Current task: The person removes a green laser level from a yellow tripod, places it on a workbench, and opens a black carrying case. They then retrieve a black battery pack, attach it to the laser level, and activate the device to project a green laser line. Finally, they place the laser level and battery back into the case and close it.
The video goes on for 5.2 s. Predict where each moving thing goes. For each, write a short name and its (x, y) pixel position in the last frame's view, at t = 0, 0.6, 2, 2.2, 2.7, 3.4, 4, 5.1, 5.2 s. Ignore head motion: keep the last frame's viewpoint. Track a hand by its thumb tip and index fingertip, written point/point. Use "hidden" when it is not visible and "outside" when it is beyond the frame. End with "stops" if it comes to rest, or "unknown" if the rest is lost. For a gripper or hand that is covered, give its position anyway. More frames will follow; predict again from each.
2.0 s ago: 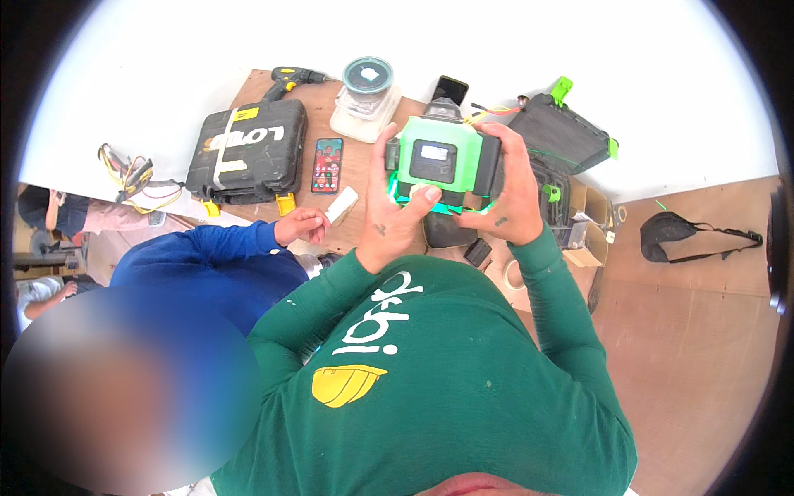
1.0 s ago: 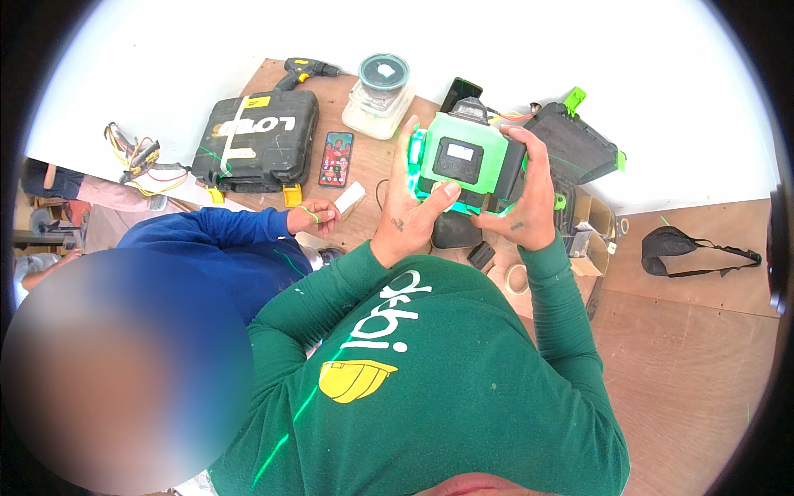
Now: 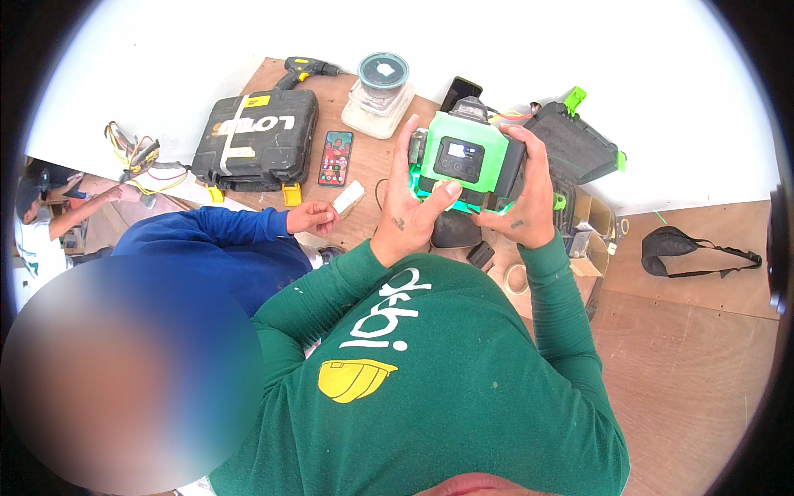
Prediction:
green laser level: (463, 156) (462, 152) (462, 178) (431, 165) (419, 161) (508, 178) (525, 182) (516, 187) (515, 188)
black battery pack: (511, 169) (508, 164) (549, 147) (596, 151) (486, 255) (490, 271) (496, 273) (502, 276) (502, 278)
left hand: (458, 185)/(415, 120) (455, 179)/(413, 115) (441, 195)/(434, 140) (399, 174)/(411, 146) (387, 164)/(409, 152) (505, 187)/(497, 170) (533, 190)/(506, 171) (516, 184)/(530, 176) (515, 185)/(529, 180)
right hand: (471, 205)/(512, 127) (470, 199)/(507, 125) (526, 170)/(556, 110) (592, 165)/(600, 133) (474, 268)/(487, 248) (486, 277)/(490, 258) (494, 279)/(495, 261) (500, 281)/(502, 262) (500, 283)/(503, 263)

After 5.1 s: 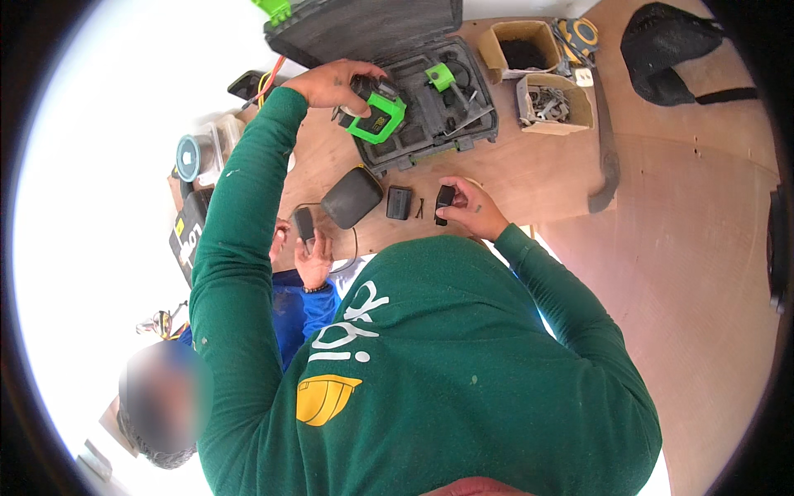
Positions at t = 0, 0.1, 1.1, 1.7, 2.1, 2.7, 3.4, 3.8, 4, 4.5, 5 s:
green laser level: (372, 112) (373, 112) (309, 154) (357, 100) (357, 101) (372, 104) (369, 95) (381, 101) stops
black battery pack: (444, 203) (447, 205) (420, 203) (409, 201) (397, 207) stops
left hand: (363, 113)/(385, 78) (365, 114)/(390, 81) (286, 159)/(289, 125) (349, 111)/(324, 107) (377, 120)/(329, 96) (388, 150)/(329, 82) (384, 129)/(354, 71) (388, 132)/(369, 76) (389, 132)/(371, 77) (392, 133)/(372, 81) (384, 114)/(370, 92)
right hand: (441, 214)/(441, 184) (443, 215)/(443, 184) (416, 217)/(416, 190) (401, 211)/(408, 188) (387, 104)/(379, 95) (402, 68)/(371, 85) (447, 47)/(427, 49) (468, 91)/(461, 79) (455, 106)/(454, 87) (446, 115)/(448, 96) (446, 127)/(449, 102)

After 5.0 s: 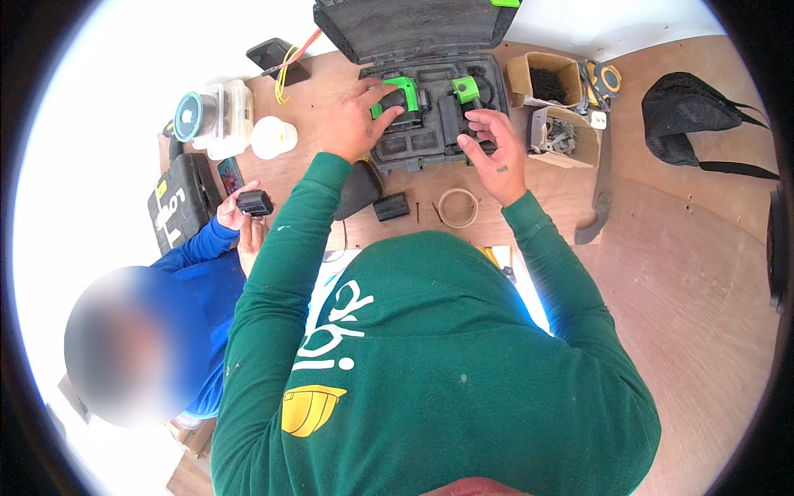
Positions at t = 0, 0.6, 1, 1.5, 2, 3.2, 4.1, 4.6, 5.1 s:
black battery pack: (392, 207) (392, 207) (392, 207) (392, 207) (391, 207) (369, 198) (389, 196) (395, 209) (417, 151)
left hand: (400, 113)/(391, 88) (419, 127)/(429, 98) (424, 123)/(428, 87) (306, 207)/(297, 191) (353, 262)/(341, 244) (357, 241)/(342, 223) (280, 221)/(234, 213) (336, 232)/(318, 204) (369, 204)/(349, 165)
right hand: (461, 138)/(469, 115) (456, 150)/(466, 125) (462, 140)/(473, 115) (437, 203)/(432, 187) (407, 221)/(390, 198) (381, 181)/(371, 207) (399, 182)/(394, 204) (402, 221)/(397, 195) (416, 159)/(433, 141)

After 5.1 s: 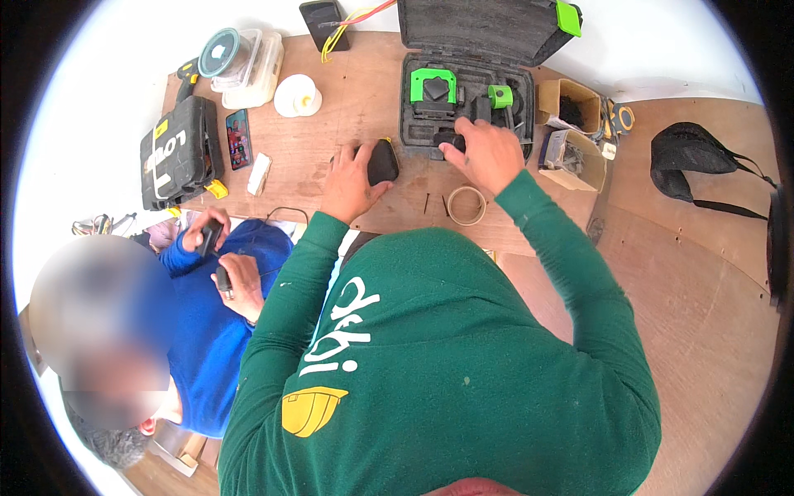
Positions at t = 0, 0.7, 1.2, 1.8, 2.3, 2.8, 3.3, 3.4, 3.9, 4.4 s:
black carrying case with green latches: (471, 74) (471, 74) (471, 74) (471, 74) (468, 82) (477, 104) stops
black zippered pouch: (377, 164) (355, 161) (352, 163) (349, 165) (338, 146) (339, 147) (334, 155) stops
white paper cup: (298, 97) (298, 97) (298, 97) (298, 97) (298, 97) (298, 97) (298, 97) (295, 96) (266, 105) (256, 337)
left hand: (384, 185)/(374, 141) (362, 189)/(328, 150) (360, 190)/(324, 153) (359, 190)/(331, 142) (361, 153)/(333, 113) (343, 140)/(311, 115) (336, 102)/(298, 73) (340, 102)/(299, 71) (312, 102)/(272, 68) (287, 327)/(251, 317)
right hand: (445, 149)/(464, 136) (439, 135)/(471, 126) (456, 146)/(457, 135) (459, 138)/(471, 112) (548, 40)/(563, 7) (523, 180)/(533, 160) (427, 161)/(410, 141) (429, 155)/(409, 139) (425, 155)/(408, 141) (354, 212)/(338, 192)

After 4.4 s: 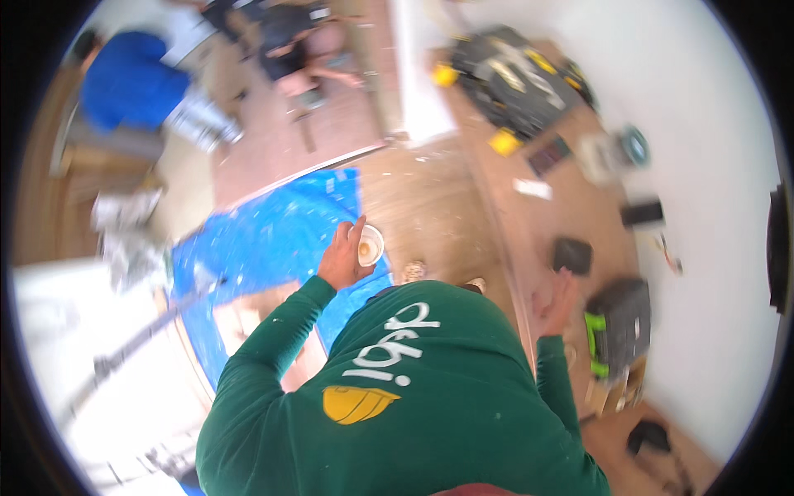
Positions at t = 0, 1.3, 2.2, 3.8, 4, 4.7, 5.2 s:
white paper cup: (366, 246) (207, 223) (149, 185) hidden (126, 191) (117, 220) (118, 183)
left hand: (373, 268)/(362, 219) (235, 230)/(213, 238) (174, 183)/(161, 202) (149, 188)/(151, 198) (139, 189)/(140, 201) (126, 217)/(130, 226) (125, 224)/(128, 228)
right hand: (536, 289)/(551, 273) (180, 94)/(175, 91) (198, 93)/(203, 91) (147, 116)/(149, 114) (136, 121)/(138, 119) (123, 148)/(126, 145) (134, 148)/(140, 144)

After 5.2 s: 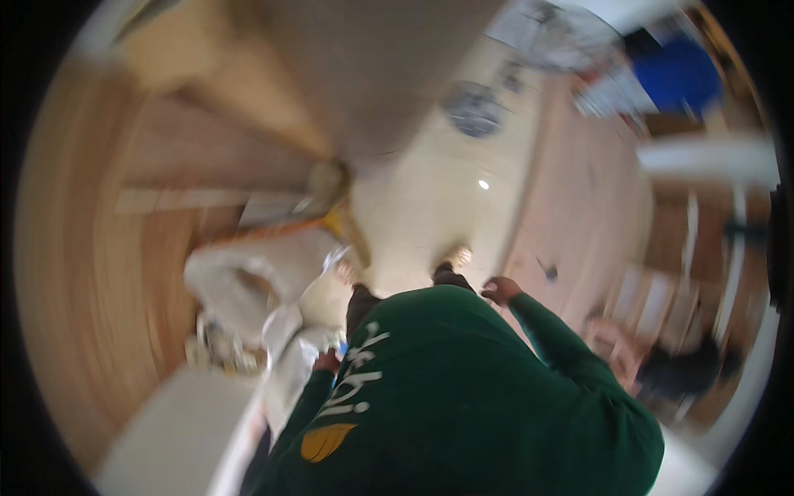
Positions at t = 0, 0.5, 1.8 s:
white paper cup: (390, 313) (412, 228) (663, 83)
left hand: (348, 363)/(331, 351) (419, 237)/(412, 211) (665, 93)/(663, 79)
right hand: (480, 295)/(486, 287) (585, 232)/(585, 226) (647, 169)/(646, 177)

